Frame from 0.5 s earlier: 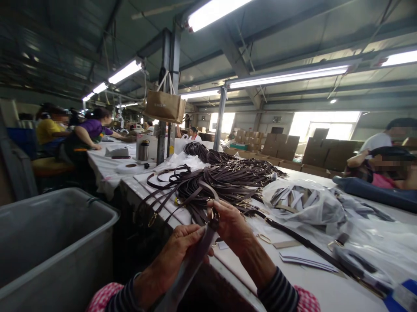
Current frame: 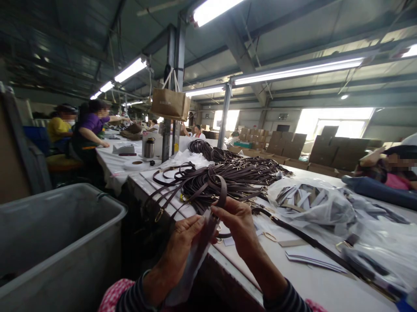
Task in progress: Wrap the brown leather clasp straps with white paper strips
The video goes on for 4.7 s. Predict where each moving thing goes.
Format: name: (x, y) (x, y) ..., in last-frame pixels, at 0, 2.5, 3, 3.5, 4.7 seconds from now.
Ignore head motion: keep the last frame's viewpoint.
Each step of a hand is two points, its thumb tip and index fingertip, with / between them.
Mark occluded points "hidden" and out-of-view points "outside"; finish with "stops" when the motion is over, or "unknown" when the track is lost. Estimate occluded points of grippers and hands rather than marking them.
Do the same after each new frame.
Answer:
brown leather clasp strap: (212, 217) (231, 162) (238, 148) (198, 139) (221, 162)
long translucent plastic sleeve: (192, 267) (178, 208) (176, 190) (174, 183) (226, 170)
left hand: (208, 217)/(215, 227) (209, 160)/(197, 168) (177, 184)/(171, 188) (200, 122)/(200, 141) (217, 152)/(210, 148)
right hand: (211, 208)/(212, 211) (268, 132)/(263, 145) (320, 78)/(303, 92) outside/(238, 22) (232, 160)/(244, 179)

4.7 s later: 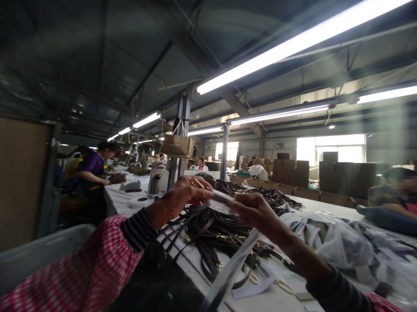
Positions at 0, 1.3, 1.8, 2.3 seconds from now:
brown leather clasp strap: (220, 202) (222, 245) (225, 243) (220, 237)
long translucent plastic sleeve: (225, 208) (222, 245) (225, 243) (223, 236)
right hand: (228, 200)/(240, 216) (238, 236)/(238, 241) (238, 229)/(233, 231) unknown

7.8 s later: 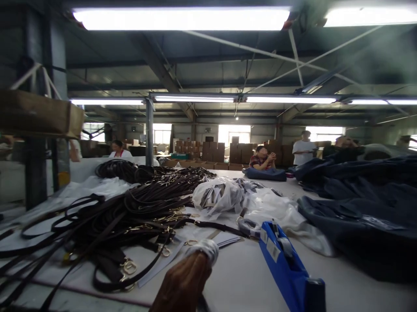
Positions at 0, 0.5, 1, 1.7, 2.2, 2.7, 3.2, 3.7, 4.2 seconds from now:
brown leather clasp strap: (205, 253) (167, 291) (149, 233) (162, 237) (174, 232) (174, 244) (171, 254) (184, 282) (183, 267)
long translucent plastic sleeve: (206, 250) (167, 287) (150, 229) (164, 234) (176, 230) (175, 241) (172, 252) (184, 284) (182, 270)
left hand: (215, 269)/(214, 270) (163, 247)/(167, 269) (159, 242)/(163, 240) (158, 215)/(163, 235) unknown

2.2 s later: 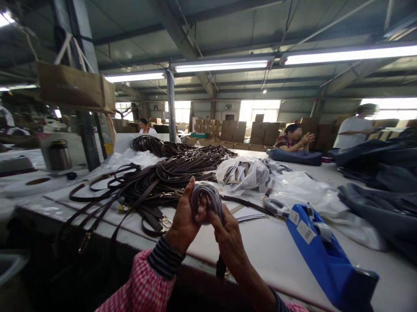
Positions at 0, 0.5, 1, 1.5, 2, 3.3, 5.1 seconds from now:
brown leather clasp strap: (206, 202) (204, 211) (203, 220) (214, 243) (212, 231) (200, 223) (232, 234)
long translucent plastic sleeve: (207, 200) (206, 210) (203, 218) (214, 245) (211, 234) (200, 225) (231, 236)
right hand: (211, 208)/(208, 210) (208, 216)/(209, 217) (220, 221)/(218, 224) (225, 255)/(217, 236) (223, 236)/(224, 242) (238, 201)/(237, 206) unknown

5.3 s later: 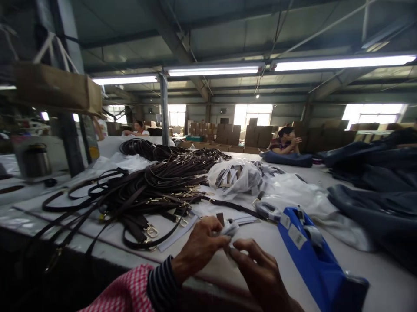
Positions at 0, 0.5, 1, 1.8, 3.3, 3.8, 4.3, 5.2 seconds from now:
brown leather clasp strap: (227, 236) (227, 247) (220, 245) (224, 246) (223, 234) (222, 231) (244, 244) (235, 251)
long translucent plastic sleeve: (227, 236) (227, 247) (219, 246) (224, 248) (221, 231) (221, 229) (241, 248) (234, 253)
white paper strip: (230, 231) (228, 244) (224, 241) (225, 242) (227, 240) (225, 237) (249, 242) (240, 243)
piece of clear tape: hidden hidden hidden hidden (353, 273) (357, 277) outside (244, 246)
left hand: (230, 240)/(223, 243) (225, 251)/(228, 255) (225, 251)/(225, 236) (227, 253)/(231, 247) (225, 244)/(222, 244) (223, 241)/(220, 242) (251, 239)/(242, 253) (241, 247)/(234, 258)
right hand: (242, 255)/(229, 254) (233, 255)/(229, 263) (231, 250)/(230, 249) (230, 245)/(228, 250) (354, 265)/(360, 284) (366, 278)/(379, 299) outside (247, 244)/(253, 265)

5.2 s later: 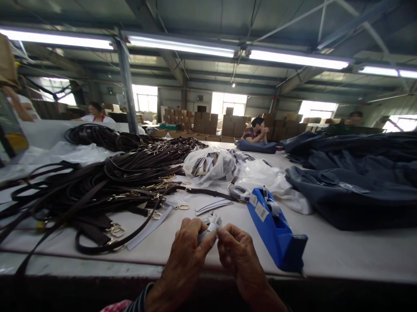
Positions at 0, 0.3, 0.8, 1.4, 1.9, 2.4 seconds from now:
brown leather clasp strap: (208, 234) (206, 244) (197, 252) (216, 124) hidden hidden
long translucent plastic sleeve: (207, 236) (205, 246) (197, 252) (216, 124) hidden hidden
white paper strip: (213, 226) (214, 227) (199, 248) (213, 122) hidden hidden
left hand: (214, 229)/(207, 240) (213, 222)/(208, 241) (207, 255)/(200, 259) (125, 182)/(126, 182) (127, 187)/(130, 189) (115, 163)/(97, 164)
right hand: (219, 226)/(224, 243) (216, 225)/(216, 241) (207, 249)/(195, 242) (206, 135)/(204, 132) (147, 187)/(147, 185) (147, 189)/(147, 191)

